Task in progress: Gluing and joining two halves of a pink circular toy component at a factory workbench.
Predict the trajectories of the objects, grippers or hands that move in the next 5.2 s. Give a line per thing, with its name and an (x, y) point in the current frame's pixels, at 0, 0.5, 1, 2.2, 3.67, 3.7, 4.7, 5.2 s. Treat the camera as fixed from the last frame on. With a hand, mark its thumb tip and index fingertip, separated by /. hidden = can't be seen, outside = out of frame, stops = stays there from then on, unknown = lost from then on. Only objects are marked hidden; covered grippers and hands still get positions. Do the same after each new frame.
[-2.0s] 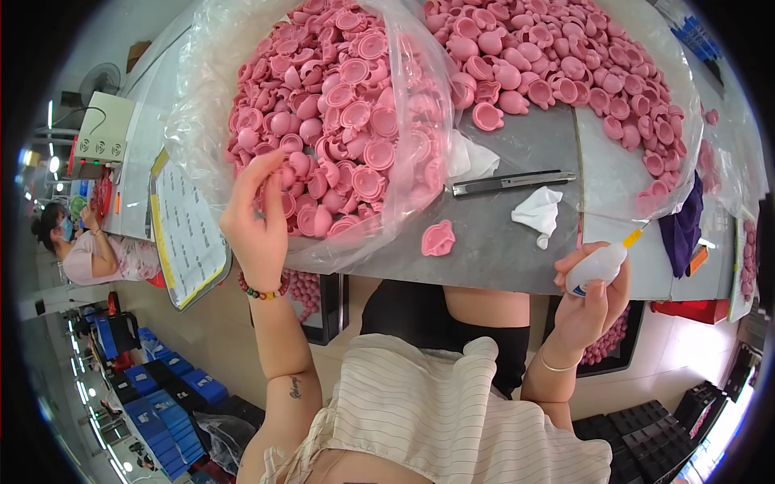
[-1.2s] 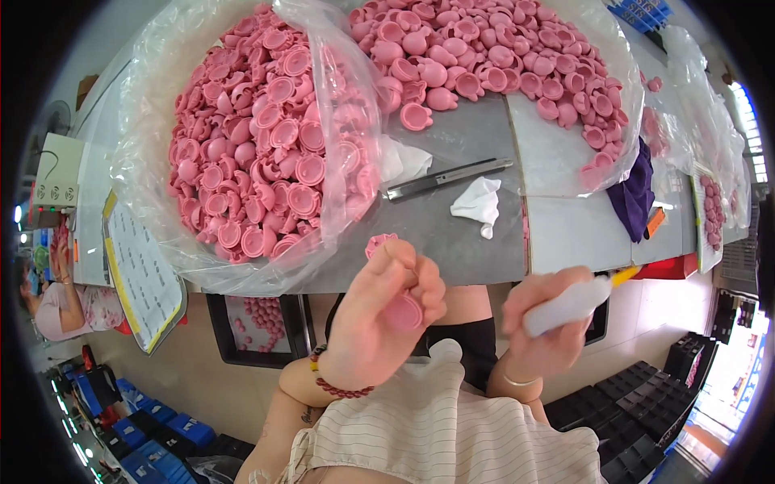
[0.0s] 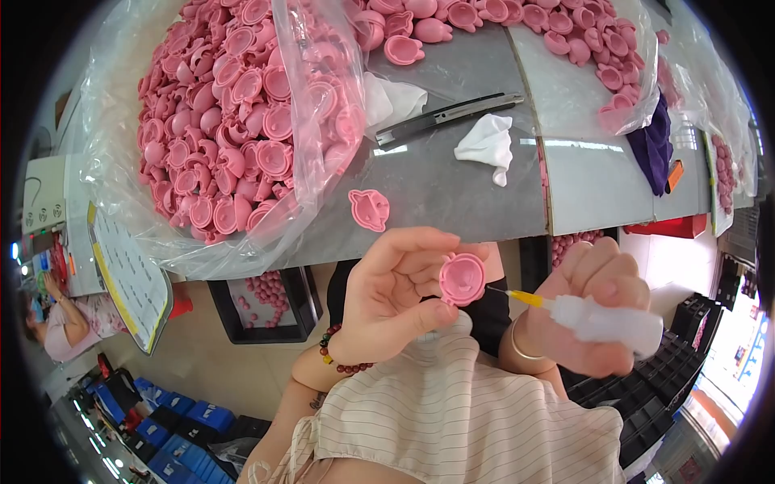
glue bottle with yellow nozzle: (603, 324) (558, 339) (563, 334) (559, 327) (628, 165) stops
pink toy half shell: (463, 278) (459, 266) (459, 267) (453, 272) (416, 281) (420, 282) (469, 271) (465, 261)
pink toy half shell: hidden hidden hidden hidden (456, 193) (463, 207) (483, 269) (468, 268)
left hand: (456, 309)/(447, 236) (453, 299)/(442, 232) (454, 300)/(440, 235) (451, 303)/(446, 249) (371, 290)/(413, 219) (374, 290)/(419, 220) (466, 302)/(468, 241) (478, 321)/(469, 233)
right hand: (605, 385)/(600, 279) (517, 398)/(535, 288) (533, 390)/(540, 286) (546, 391)/(552, 280) (464, 181)/(441, 147) (469, 208)/(451, 175) (475, 287)/(492, 256) (607, 243)/(627, 240)

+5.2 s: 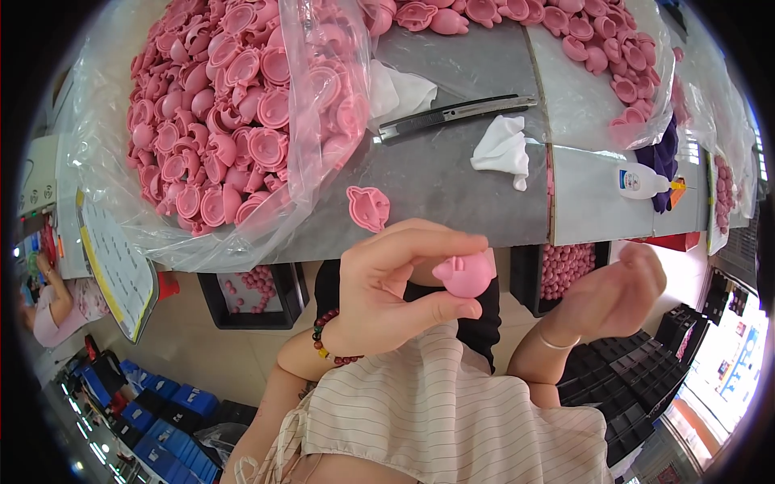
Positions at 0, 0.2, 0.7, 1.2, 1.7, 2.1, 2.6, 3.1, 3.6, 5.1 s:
glue bottle with yellow nozzle: (641, 181) (641, 181) (625, 208) (602, 188) (612, 199) (619, 199) (596, 233) (597, 339) (558, 341) (660, 211)
pink toy half shell: (465, 269) (454, 281) (399, 291) (378, 334) (138, 270) (130, 254) (119, 229) stops
pink toy half shell: (467, 276) (457, 287) (399, 291) (378, 334) (138, 270) (130, 254) (119, 229) stops
pink toy half shell: hidden hidden hidden hidden hidden (165, 206) (348, 289) (461, 272) (459, 268) (448, 278)
left hand: (475, 333)/(472, 241) (461, 340)/(460, 254) (326, 328)/(424, 250) (374, 387)/(381, 314) (140, 270)/(132, 262) (159, 223)/(150, 217) (354, 322)/(316, 247) (451, 304)/(448, 226) (454, 307)/(443, 236) (434, 299)/(438, 242)
right hand: (610, 259)/(630, 258) (654, 224)/(675, 220) (618, 198)/(623, 170) (594, 181)/(588, 158) (610, 195)/(597, 169) (619, 201)/(604, 171) (599, 233)/(609, 191) (610, 388)/(597, 291) (543, 396)/(547, 300) (667, 229)/(677, 204)

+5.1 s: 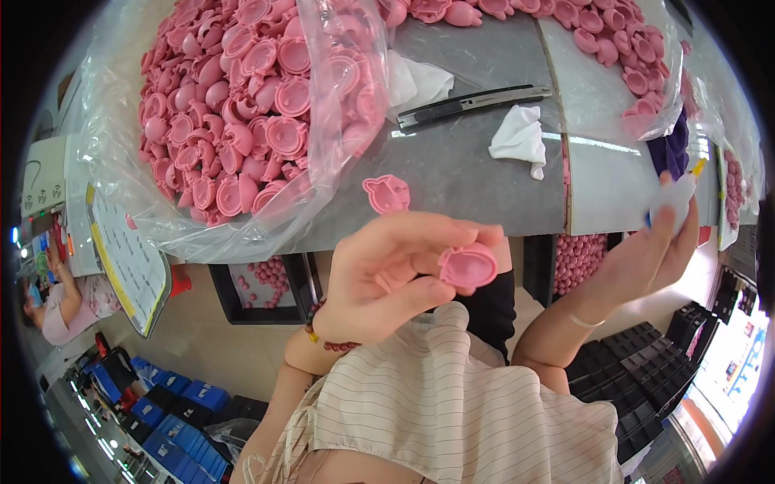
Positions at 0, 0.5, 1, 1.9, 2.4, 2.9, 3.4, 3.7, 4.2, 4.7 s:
glue bottle with yellow nozzle: (672, 201) (656, 162) (656, 162) (656, 162) (656, 162) (656, 162) (642, 167) (625, 172) (628, 175) (639, 193)
pink toy half shell: (467, 266) (469, 270) (462, 289) (449, 260) (465, 256) (434, 261) (359, 282) (193, 283) (131, 253) (131, 253)
pink toy half shell: (463, 15) (463, 15) (475, 25) (506, 251) (472, 264) (438, 267) (359, 282) (193, 282) (131, 253) (131, 253)
left hand: (453, 287)/(457, 230) (450, 312)/(455, 228) (453, 331)/(453, 262) (446, 292)/(439, 232) (472, 306)/(467, 239) (454, 316)/(444, 230) (315, 324)/(383, 248) (184, 297)/(163, 264) (136, 226)/(118, 218) (152, 172)/(152, 162)
right hand: (679, 218)/(688, 194) (679, 158)/(715, 162) (487, 26)/outside (500, 268)/(511, 220) (465, 276)/(492, 265) (651, 214)/(682, 214) (637, 156)/(635, 146) (626, 165)/(619, 155) (629, 169)/(622, 153) (641, 193)/(629, 173)

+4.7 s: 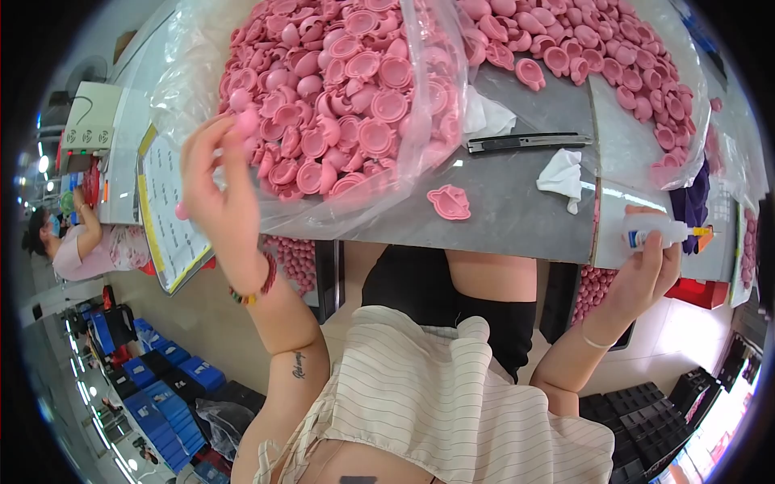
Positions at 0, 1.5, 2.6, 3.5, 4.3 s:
glue bottle with yellow nozzle: (654, 231) (596, 340) (604, 328) (663, 216) (663, 216)
pink toy half shell: (246, 123) (519, 265) (513, 271) (494, 278) (470, 281)
left hand: (246, 133)/(246, 125) (512, 296)/(510, 231) (500, 297)/(508, 250) (464, 306)/(502, 242) (454, 321)/(465, 245)
right hand: (655, 233)/(648, 216) (551, 395)/(583, 293) (573, 384)/(596, 306) (683, 231)/(710, 239) (543, 192)/(545, 176)

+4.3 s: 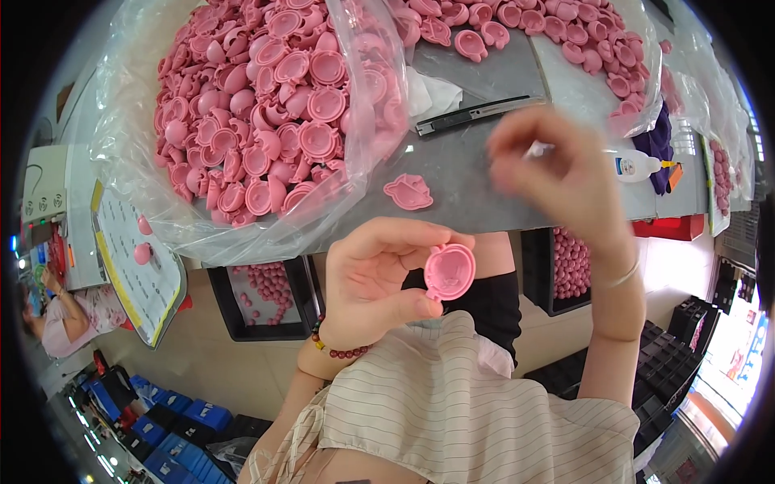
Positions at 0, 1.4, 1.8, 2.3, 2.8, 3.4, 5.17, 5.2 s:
glue bottle with yellow nozzle: (634, 166) (634, 166) (634, 166) (634, 166) (634, 166) (634, 166) (621, 244) (613, 249)
pink toy half shell: (449, 271) (485, 257) (481, 257) (467, 261) (433, 289) (398, 295) (174, 274) (172, 274)
pink toy half shell: (505, 173) (502, 255) (485, 265) (471, 265) (433, 289) (398, 295) (174, 274) (172, 274)
pink toy half shell: hidden hidden hidden hidden hidden hidden (215, 256) (259, 272)
left hand: (441, 316)/(437, 233) (480, 275)/(485, 231) (495, 300)/(491, 223) (462, 303)/(475, 236) (378, 333)/(460, 254) (383, 334)/(406, 270) (226, 232)/(226, 226) (258, 272)/(256, 263)
right hand: (508, 162)/(507, 144) (506, 260)/(515, 225) (498, 273)/(510, 242) (629, 237)/(643, 221) (517, 86)/(512, 59) (477, 168)/(480, 153) (635, 249)/(611, 209) (626, 261)/(596, 218)

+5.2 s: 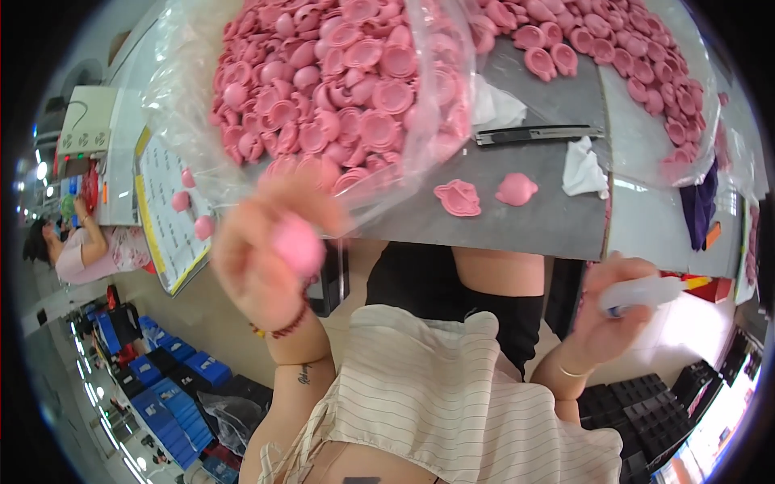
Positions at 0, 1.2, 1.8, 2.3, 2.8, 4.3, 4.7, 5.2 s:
glue bottle with yellow nozzle: (639, 295) (605, 348) (625, 344) (611, 335) (681, 210) stops
pink toy half shell: (298, 246) (535, 269) (538, 277) (526, 270) (503, 272) (499, 260) (518, 263) (519, 259)
pink toy half shell: hidden hidden hidden hidden hidden (561, 222) (534, 263) (518, 271)
left hand: (298, 246)/(297, 236) (526, 295)/(529, 235) (526, 307)/(533, 244) (510, 292)/(526, 248) (483, 280)/(514, 226) (492, 295)/(497, 225) (508, 290)/(521, 238) (521, 314)/(526, 231)
right hand: (649, 310)/(630, 261) (552, 392)/(600, 307) (611, 410)/(623, 301) (584, 384)/(614, 302) (677, 217)/(699, 215) (575, 243)/(582, 212) (524, 293)/(553, 248) (532, 289)/(545, 281)

